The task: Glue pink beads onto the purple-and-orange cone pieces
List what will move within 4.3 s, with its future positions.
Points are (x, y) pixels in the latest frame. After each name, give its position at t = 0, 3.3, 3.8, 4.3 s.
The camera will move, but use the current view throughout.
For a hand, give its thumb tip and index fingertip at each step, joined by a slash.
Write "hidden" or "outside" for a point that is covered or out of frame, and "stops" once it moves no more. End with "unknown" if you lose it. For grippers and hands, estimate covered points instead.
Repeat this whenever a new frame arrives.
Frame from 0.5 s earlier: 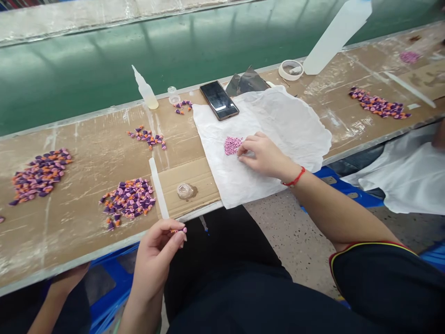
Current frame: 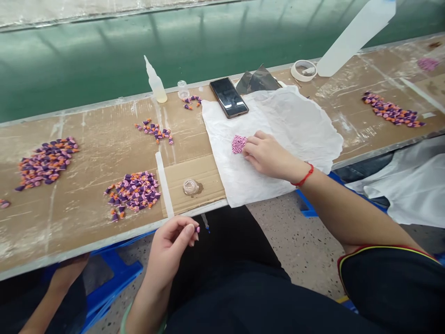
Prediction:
purple-and-orange cone piece: (197, 229) hidden (198, 249) hidden
left hand: (194, 223)/(197, 230) (195, 237)/(199, 230) (195, 233)/(193, 241) (188, 230)/(190, 234)

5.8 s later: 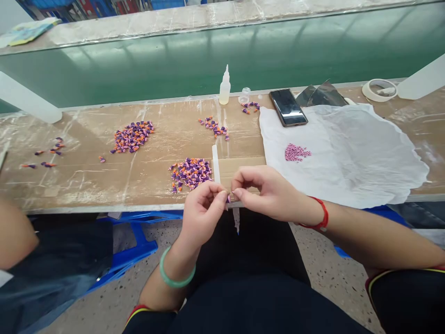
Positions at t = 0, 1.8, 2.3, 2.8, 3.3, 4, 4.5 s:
purple-and-orange cone piece: (228, 199) (205, 259) (200, 298) (203, 288) (204, 284) (206, 280) (211, 278)
tiny pink bead: hidden (229, 236) (216, 288) (213, 290) (215, 283) (214, 280) hidden
left hand: (228, 193)/(225, 198) (209, 271)/(212, 253) (206, 324)/(202, 295) (202, 314)/(208, 276) (205, 310)/(207, 273) (209, 297)/(201, 278) (216, 295)/(207, 276)
right hand: (237, 193)/(240, 199) (222, 244)/(238, 235) (204, 307)/(225, 282) (199, 308)/(223, 285) (214, 287)/(232, 294) (218, 280)/(224, 289) (219, 279)/(225, 286)

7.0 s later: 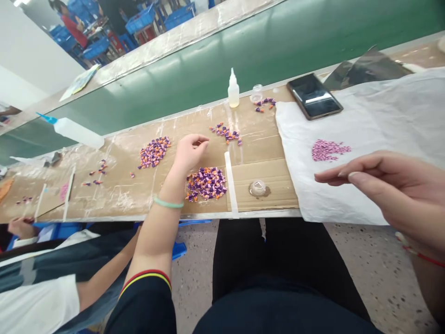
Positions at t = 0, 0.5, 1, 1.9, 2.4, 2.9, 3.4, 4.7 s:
purple-and-orange cone piece: hidden hidden (230, 140) (261, 214) (264, 222) (313, 228) (309, 243) (287, 230)
left hand: (204, 144)/(206, 144) (216, 132)/(212, 130) (233, 144)/(230, 143) (258, 212)/(254, 212) (263, 212)/(258, 221) (320, 218)/(313, 198) (320, 232)/(310, 222) (292, 224)/(287, 233)

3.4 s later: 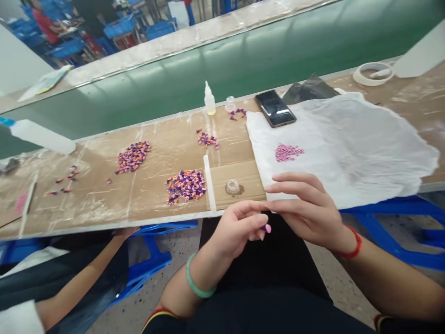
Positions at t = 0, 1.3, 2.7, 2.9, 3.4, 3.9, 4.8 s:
purple-and-orange cone piece: (267, 228) (251, 220) (221, 201) (219, 199) (218, 199) (218, 204) (223, 210)
tiny pink bead: hidden (254, 210) hidden hidden (230, 184) (227, 202) hidden
left hand: (272, 217)/(269, 212) (254, 214)/(252, 222) (224, 204)/(220, 204) (222, 200)/(217, 202) (221, 200)/(216, 201) (221, 209)/(217, 206) (225, 213)/(221, 210)
right hand: (275, 202)/(264, 209) (258, 212)/(262, 218) (239, 183)/(245, 184) (237, 182)/(244, 184) (232, 185)/(238, 187) (228, 202)/(235, 208) (232, 209)/(236, 220)

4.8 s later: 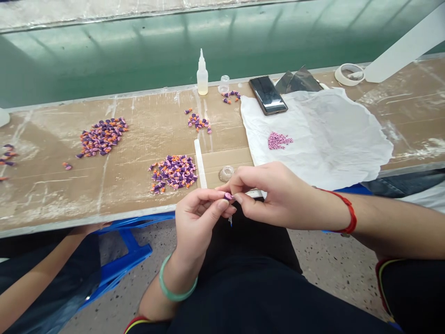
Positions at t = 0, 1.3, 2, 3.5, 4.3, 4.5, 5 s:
purple-and-orange cone piece: (227, 197) (235, 183) hidden hidden hidden hidden hidden
purple-and-orange cone piece: hidden hidden hidden (252, 193) (280, 185) (279, 190) (279, 194)
left hand: (231, 199)/(225, 197) (238, 184)/(234, 182) (186, 123)/(182, 124) (246, 186)/(251, 197) (284, 179)/(278, 188) (283, 180)/(276, 189) (294, 183)/(275, 194)
right hand: (237, 195)/(241, 206) (267, 157)/(266, 163) (298, 141)/(291, 146) (285, 150)/(283, 155) (290, 175)/(293, 186) (293, 179)/(298, 185) (289, 182)/(296, 191)

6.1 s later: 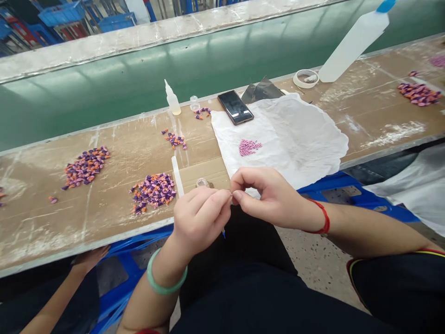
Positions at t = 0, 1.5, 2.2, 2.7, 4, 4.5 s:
purple-and-orange cone piece: hidden (180, 199) (192, 211) (194, 214) (190, 197) hidden
tiny pink bead: (232, 195) (197, 187) hidden hidden hidden hidden
left hand: (226, 196)/(233, 201) (183, 200)/(179, 200) (196, 216)/(189, 212) (198, 219)/(192, 214) (186, 199)/(189, 197) (173, 150)/(169, 150)
right hand: (237, 195)/(239, 201) (199, 186)/(205, 188) (205, 208)/(209, 213) (204, 209)/(203, 219) (233, 167)/(233, 173) (246, 156)/(245, 163)

